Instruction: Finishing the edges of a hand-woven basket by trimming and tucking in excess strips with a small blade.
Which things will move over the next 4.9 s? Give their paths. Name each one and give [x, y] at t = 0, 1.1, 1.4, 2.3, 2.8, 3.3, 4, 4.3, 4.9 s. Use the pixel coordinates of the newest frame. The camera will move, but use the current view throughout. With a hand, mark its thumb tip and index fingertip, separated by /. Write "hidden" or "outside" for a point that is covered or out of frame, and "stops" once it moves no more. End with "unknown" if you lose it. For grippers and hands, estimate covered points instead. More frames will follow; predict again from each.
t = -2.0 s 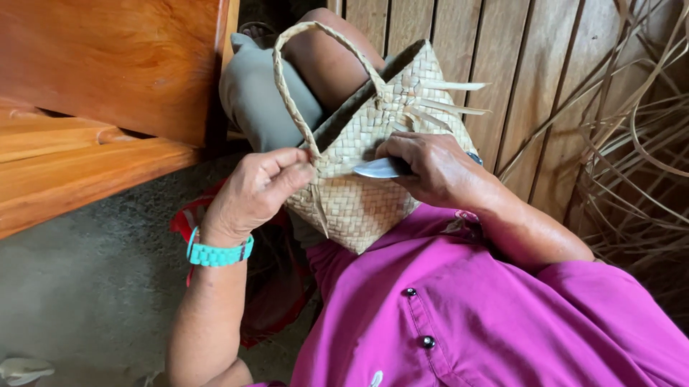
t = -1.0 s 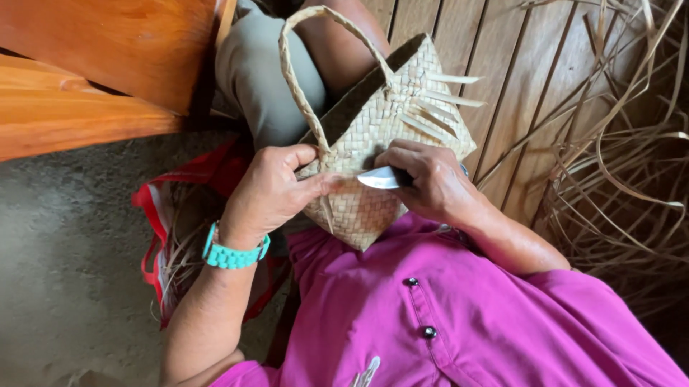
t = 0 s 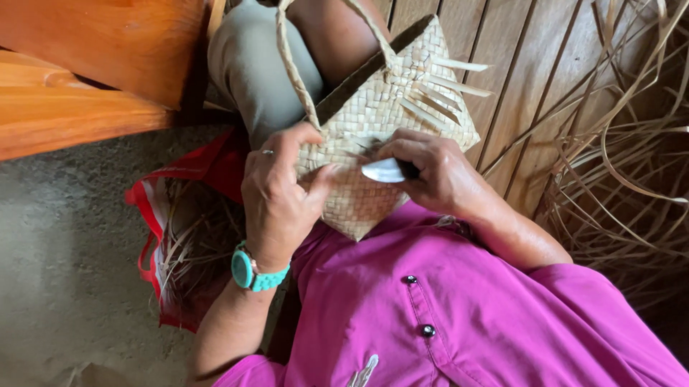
small knife with black handle: [405, 170] [421, 154] [418, 154] [416, 149] [416, 148] [416, 145] [413, 146] stops
left hand: [343, 166]/[322, 137] [328, 165]/[319, 162] [329, 169]/[318, 166] [335, 150]/[327, 149] [320, 146]/[336, 169] [372, 145]/[344, 173] [364, 152]/[353, 144] [332, 145]/[324, 146] [329, 149]/[325, 149]
right hand: [379, 180]/[376, 161] [369, 159]/[375, 148] [369, 161]/[373, 149] [368, 156]/[383, 147] [371, 153]/[385, 146] [364, 157]/[361, 141] [362, 152]/[357, 143] [364, 157]/[364, 138] [361, 161]/[367, 140]

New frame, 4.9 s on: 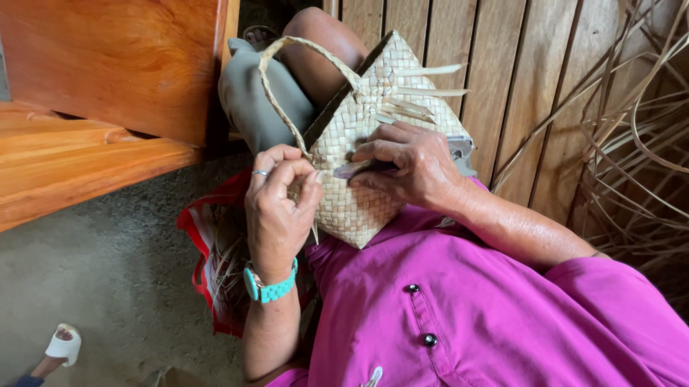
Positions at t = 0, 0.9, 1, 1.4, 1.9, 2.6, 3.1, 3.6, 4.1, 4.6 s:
woven straw basket with braided handle: [374, 131] [375, 128] [375, 128] [376, 129] [383, 129] [390, 135] [363, 135] [344, 127] [352, 122] [352, 118]
small knife with black handle: [398, 161] [397, 162] [397, 162] [401, 163] [408, 163] [422, 191] [391, 215] [385, 212] [374, 205] [366, 192]
left hand: [317, 173]/[313, 174] [319, 174]/[312, 174] [319, 174]/[314, 175] [325, 174]/[320, 176] [331, 165]/[326, 168] [346, 172]/[332, 160] [321, 194]/[310, 210] [335, 205]/[326, 219] [336, 198]/[328, 215] [344, 199]/[326, 195]
right hand: [352, 179]/[355, 159] [354, 179]/[360, 158] [356, 180]/[360, 158] [358, 181]/[361, 159] [366, 175]/[367, 158] [388, 205]/[396, 172] [359, 210]/[354, 180] [343, 206]/[347, 204] [347, 205]/[353, 192] [334, 216]/[343, 178]

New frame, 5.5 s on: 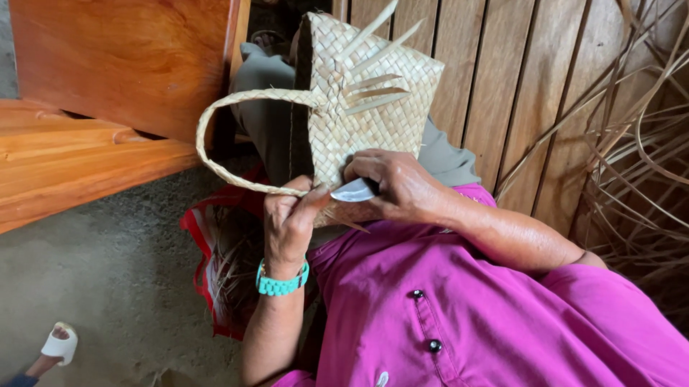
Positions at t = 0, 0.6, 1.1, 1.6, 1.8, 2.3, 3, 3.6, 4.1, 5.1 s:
small knife with black handle: [372, 187] [377, 179] [375, 181] [381, 173] [380, 176] [385, 170] [391, 167] [391, 158] [459, 123] [390, 159]
left hand: [325, 191]/[320, 211] [360, 209]/[328, 193] [327, 190]/[324, 195] [319, 185]/[317, 201] [320, 182]/[318, 199] [341, 193]/[327, 186] [326, 189]/[326, 194] [335, 189]/[327, 189] [294, 165]/[322, 154] [313, 164]/[322, 190]
right hand: [345, 209]/[349, 183] [350, 194]/[348, 178] [354, 192]/[355, 176] [355, 190]/[364, 163] [353, 200]/[365, 162] [360, 180]/[361, 162] [372, 182]/[373, 162] [372, 168]/[372, 157] [434, 120]/[439, 118] [352, 173]/[354, 166]

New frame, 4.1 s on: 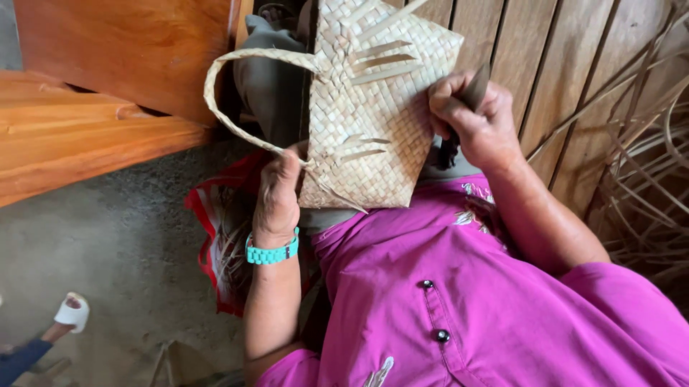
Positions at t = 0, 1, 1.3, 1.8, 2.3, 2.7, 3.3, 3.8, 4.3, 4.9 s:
woven straw basket with braided handle: [371, 105] [365, 107] [368, 108] [369, 106] [369, 106] [368, 104] [370, 103] [371, 103] [369, 110] [366, 121]
small knife with black handle: [463, 112] [390, 148] [395, 141] [396, 145] [387, 148] [384, 145] [383, 141] [384, 134] [422, 116] [395, 167]
left hand: [291, 154]/[321, 143] [311, 152]/[320, 180] [326, 159]/[326, 179] [327, 157]/[327, 171] [327, 154]/[327, 169] [321, 153]/[325, 170] [327, 167]/[322, 179] [314, 186]/[290, 161] [313, 176]/[311, 170] [306, 180]/[314, 179]
right hand: [437, 108]/[442, 106] [350, 163]/[353, 155] [363, 154]/[365, 155] [366, 169]/[363, 162] [353, 166]/[356, 159] [354, 156]/[359, 155] [355, 151]/[360, 152] [356, 146]/[360, 145] [412, 118]/[392, 87] [350, 176]/[347, 165]

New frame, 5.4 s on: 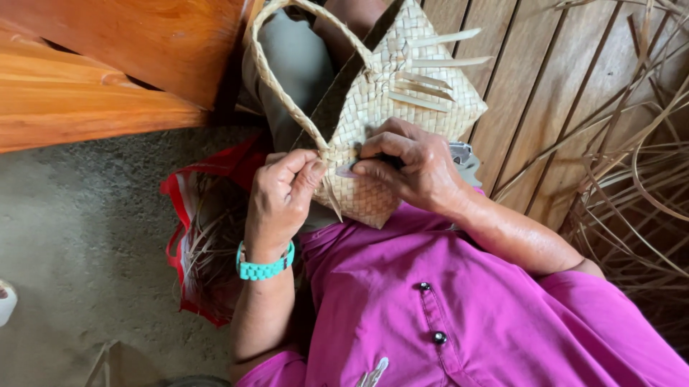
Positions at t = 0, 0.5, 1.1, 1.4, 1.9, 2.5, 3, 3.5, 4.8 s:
left hand: [322, 164]/[323, 165] [331, 156]/[330, 156] [344, 188]/[336, 170] [322, 173]/[333, 169] [352, 169]/[346, 201] [373, 178]/[343, 182] [322, 167]/[317, 169] [314, 172]/[306, 178] [317, 174]/[314, 173]
right hand: [354, 165]/[359, 156] [353, 176]/[368, 158] [356, 174]/[371, 157] [356, 170]/[373, 155] [352, 174]/[351, 151] [353, 169]/[347, 157] [350, 182]/[353, 153] stops

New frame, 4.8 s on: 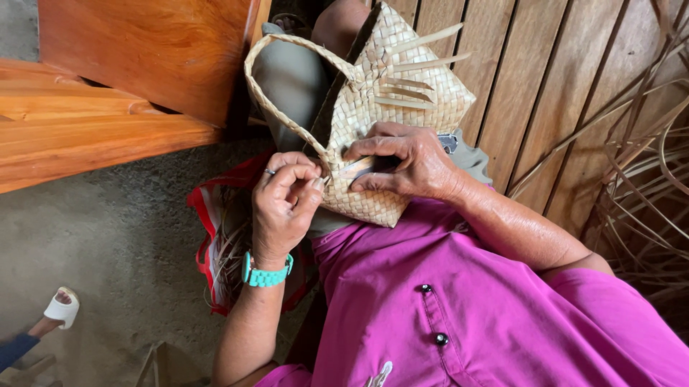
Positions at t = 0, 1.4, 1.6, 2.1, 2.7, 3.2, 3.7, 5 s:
woven straw basket with braided handle: [382, 115] [391, 113] [393, 112] [401, 112] [396, 114] [400, 115] [400, 117] [399, 121]
small knife with black handle: [392, 160] [401, 156] [407, 157] [393, 166] [393, 170] [417, 173] stops
left hand: [318, 180]/[315, 180] [323, 173]/[325, 173] [322, 176]/[325, 177] [339, 184]/[340, 181] [343, 186]/[342, 181] [330, 177]/[322, 176] [327, 177]/[320, 179] [334, 172]/[332, 169]
right hand: [353, 187]/[350, 157] [358, 181]/[356, 150] [363, 185]/[361, 154] [357, 198]/[359, 168] [362, 200]/[365, 179] [379, 195]/[384, 182] stops

